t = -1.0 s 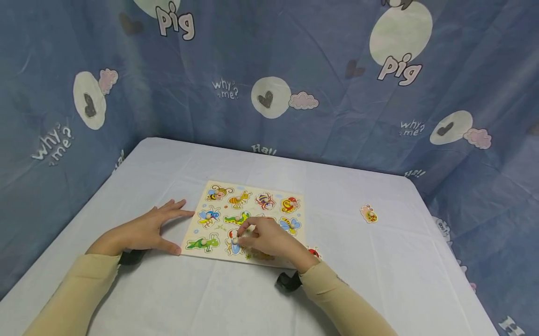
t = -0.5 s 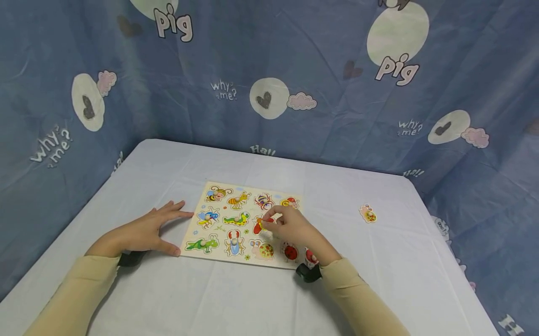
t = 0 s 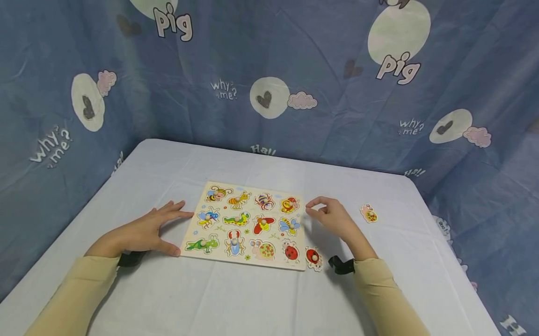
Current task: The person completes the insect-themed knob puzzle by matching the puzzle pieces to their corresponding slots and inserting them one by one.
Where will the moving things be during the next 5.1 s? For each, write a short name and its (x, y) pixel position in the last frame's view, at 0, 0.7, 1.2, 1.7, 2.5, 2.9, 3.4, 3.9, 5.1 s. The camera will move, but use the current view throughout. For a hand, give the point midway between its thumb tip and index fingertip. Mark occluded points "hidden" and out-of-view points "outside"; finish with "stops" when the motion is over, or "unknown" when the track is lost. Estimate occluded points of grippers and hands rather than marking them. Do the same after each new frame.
snail puzzle piece: (369, 214) (369, 214) (369, 214) (369, 214) (369, 214) (368, 214) (367, 212) (362, 210) (333, 207)
right hand: (298, 209) (352, 203) (364, 208) (362, 212) (362, 216) (362, 216) (361, 213) (354, 210) (326, 208)

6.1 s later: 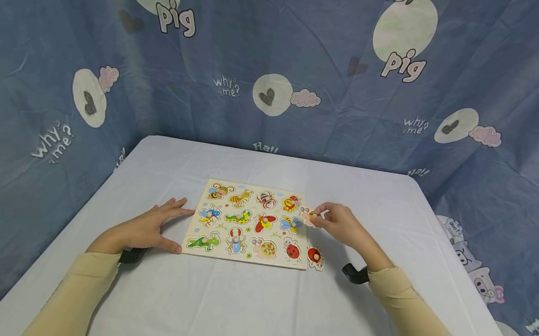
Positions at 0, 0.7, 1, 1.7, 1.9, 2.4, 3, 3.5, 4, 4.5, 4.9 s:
snail puzzle piece: (309, 217) (288, 229) (279, 233) (266, 244) (264, 246) stops
right hand: (305, 218) (282, 229) (274, 234) (260, 243) (259, 245) (257, 249) (258, 250) (264, 244) (294, 244) (305, 256) (308, 257)

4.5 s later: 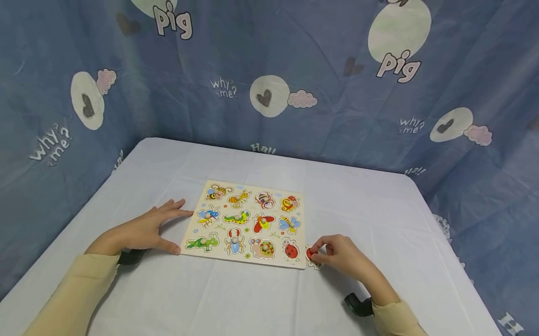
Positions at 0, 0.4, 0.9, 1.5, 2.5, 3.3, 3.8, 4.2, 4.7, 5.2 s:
red ladybug puzzle piece: (313, 257) (316, 256) (324, 254) (323, 253) (325, 255) (324, 254) (319, 249) (313, 248) (300, 248) (291, 249)
right hand: (303, 256) (306, 257) (315, 252) (317, 251) (317, 252) (316, 250) (310, 247) (305, 245) (293, 245) (284, 247)

